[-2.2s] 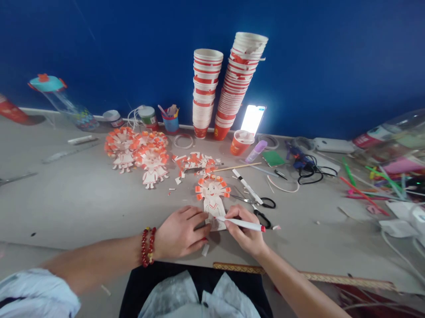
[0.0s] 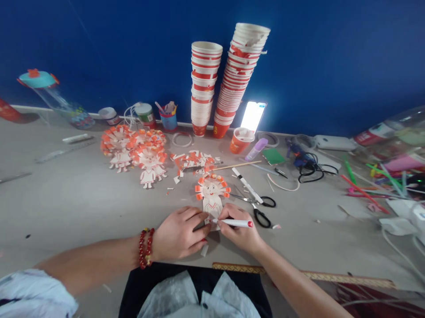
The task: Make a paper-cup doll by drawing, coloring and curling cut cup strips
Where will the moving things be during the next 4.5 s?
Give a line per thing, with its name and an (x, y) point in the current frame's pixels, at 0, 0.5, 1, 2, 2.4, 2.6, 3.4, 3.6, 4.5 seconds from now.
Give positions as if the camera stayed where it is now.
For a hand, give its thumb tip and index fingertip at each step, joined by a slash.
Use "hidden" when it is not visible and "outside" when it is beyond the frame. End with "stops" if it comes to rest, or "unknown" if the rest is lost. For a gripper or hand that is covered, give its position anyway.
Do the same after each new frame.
white marker with red end: (234, 223) (237, 222) (238, 222) (242, 220) (243, 220) (244, 220) (245, 219) (246, 218) (266, 236)
left hand: (207, 243)/(212, 227) (207, 242)/(212, 227) (206, 242)/(211, 228) (206, 242)/(211, 228) (206, 241)/(211, 229) (206, 242)/(211, 228) (206, 241)/(211, 229) (206, 242)/(211, 229) (205, 231)/(207, 224)
right hand: (222, 221)/(224, 226) (223, 219)/(225, 224) (224, 220)/(227, 225) (227, 218)/(229, 223) (228, 216)/(229, 222) (229, 216)/(231, 222) (230, 215)/(232, 222) (232, 215)/(234, 223) (243, 225)/(244, 228)

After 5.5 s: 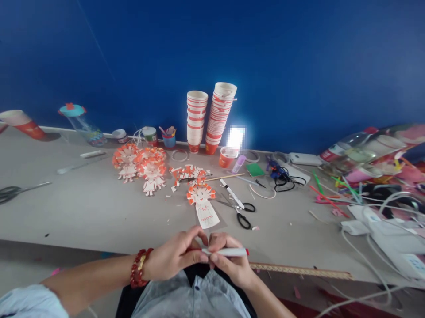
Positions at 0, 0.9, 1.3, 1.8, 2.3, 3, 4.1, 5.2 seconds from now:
white marker with red end: (227, 253) (176, 187) stops
thin black pen: (187, 180) (187, 180) (206, 178) (224, 201) (293, 224) (228, 228) (224, 223) (224, 223)
left hand: (208, 255)/(207, 248) (168, 185)/(169, 187) (187, 187)/(188, 172) (207, 202)/(209, 198) (182, 228)/(174, 239) (198, 244)/(205, 238) (200, 249)/(203, 244) (200, 249)/(203, 243)
right hand: (213, 256)/(212, 255) (210, 176)/(206, 172) (215, 179)/(210, 179) (214, 191)/(215, 199) (285, 216)/(281, 228) (216, 222)/(213, 221) (212, 221)/(211, 225) (213, 221)/(213, 226)

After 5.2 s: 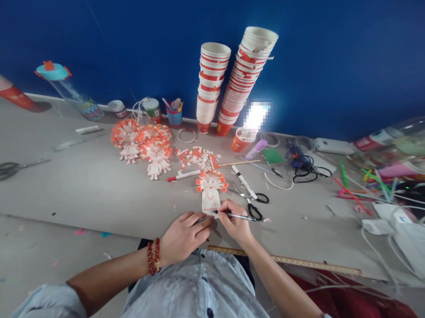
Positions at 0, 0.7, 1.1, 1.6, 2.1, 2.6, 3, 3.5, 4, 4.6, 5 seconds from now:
thin black pen: (235, 216) (240, 215) (237, 216) (239, 215) (240, 216) (251, 216) (246, 248) (238, 260) (229, 261) (230, 268) (221, 260)
left hand: (207, 238)/(210, 231) (207, 237)/(209, 232) (207, 237)/(210, 231) (207, 237)/(209, 232) (207, 237)/(208, 232) (203, 236)/(208, 233) (209, 241)/(202, 239) (216, 266)/(207, 258) (207, 253)/(194, 257) (207, 244)/(191, 258) (211, 257)/(196, 253)
right hand: (222, 211)/(222, 216) (226, 211)/(225, 216) (223, 211)/(224, 216) (225, 211)/(224, 215) (226, 211)/(225, 216) (235, 206)/(235, 207) (228, 238)/(227, 243) (214, 253)/(213, 258) (222, 250)/(217, 256) (224, 251)/(218, 259) (224, 245)/(218, 251)

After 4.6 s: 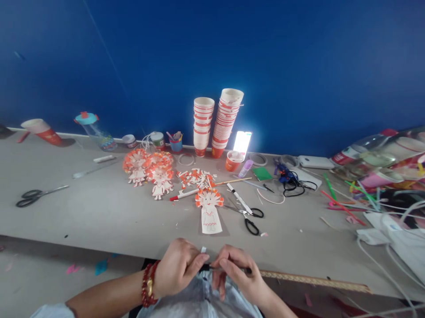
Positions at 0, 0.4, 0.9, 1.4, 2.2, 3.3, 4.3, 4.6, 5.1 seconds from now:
white marker with red end: (185, 194) (185, 194) (185, 194) (185, 192) (186, 187) (276, 216) (225, 214) stops
red marker cap: (174, 199) (174, 199) hidden hidden hidden (187, 223) (198, 228) stops
thin black pen: (224, 269) (217, 263) (186, 180) (187, 187) hidden (185, 185) stops
left hand: (206, 254)/(193, 272) (210, 266)/(197, 268) (185, 185)/(182, 188) (187, 191)/(182, 190) (179, 199)/(177, 199) (190, 231)/(185, 232) (198, 231)/(195, 227) stops
right hand: (221, 258)/(217, 269) (221, 252)/(217, 262) (239, 224)/(235, 223) (237, 228)/(234, 231) (221, 222)/(217, 222) (258, 210)/(261, 216) (213, 210)/(214, 213) stops

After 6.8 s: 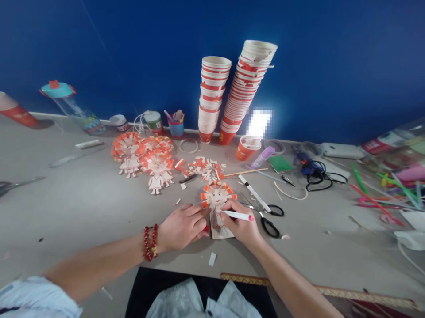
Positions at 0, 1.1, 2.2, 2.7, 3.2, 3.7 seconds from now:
white marker with red end: (237, 215) (236, 218) (238, 218) (255, 233) (261, 240) (204, 172)
red marker cap: (207, 229) (206, 229) (206, 229) (204, 218) (224, 236) hidden
left hand: (207, 233)/(201, 227) (208, 232)/(203, 225) (207, 231)/(207, 225) (208, 222)/(211, 219) (229, 244)/(229, 237) (193, 181)/(192, 185)
right hand: (222, 212)/(225, 217) (227, 214)/(223, 215) (225, 213)/(222, 214) (239, 225)/(236, 227) (253, 223)/(225, 229) (302, 137)/(285, 137)

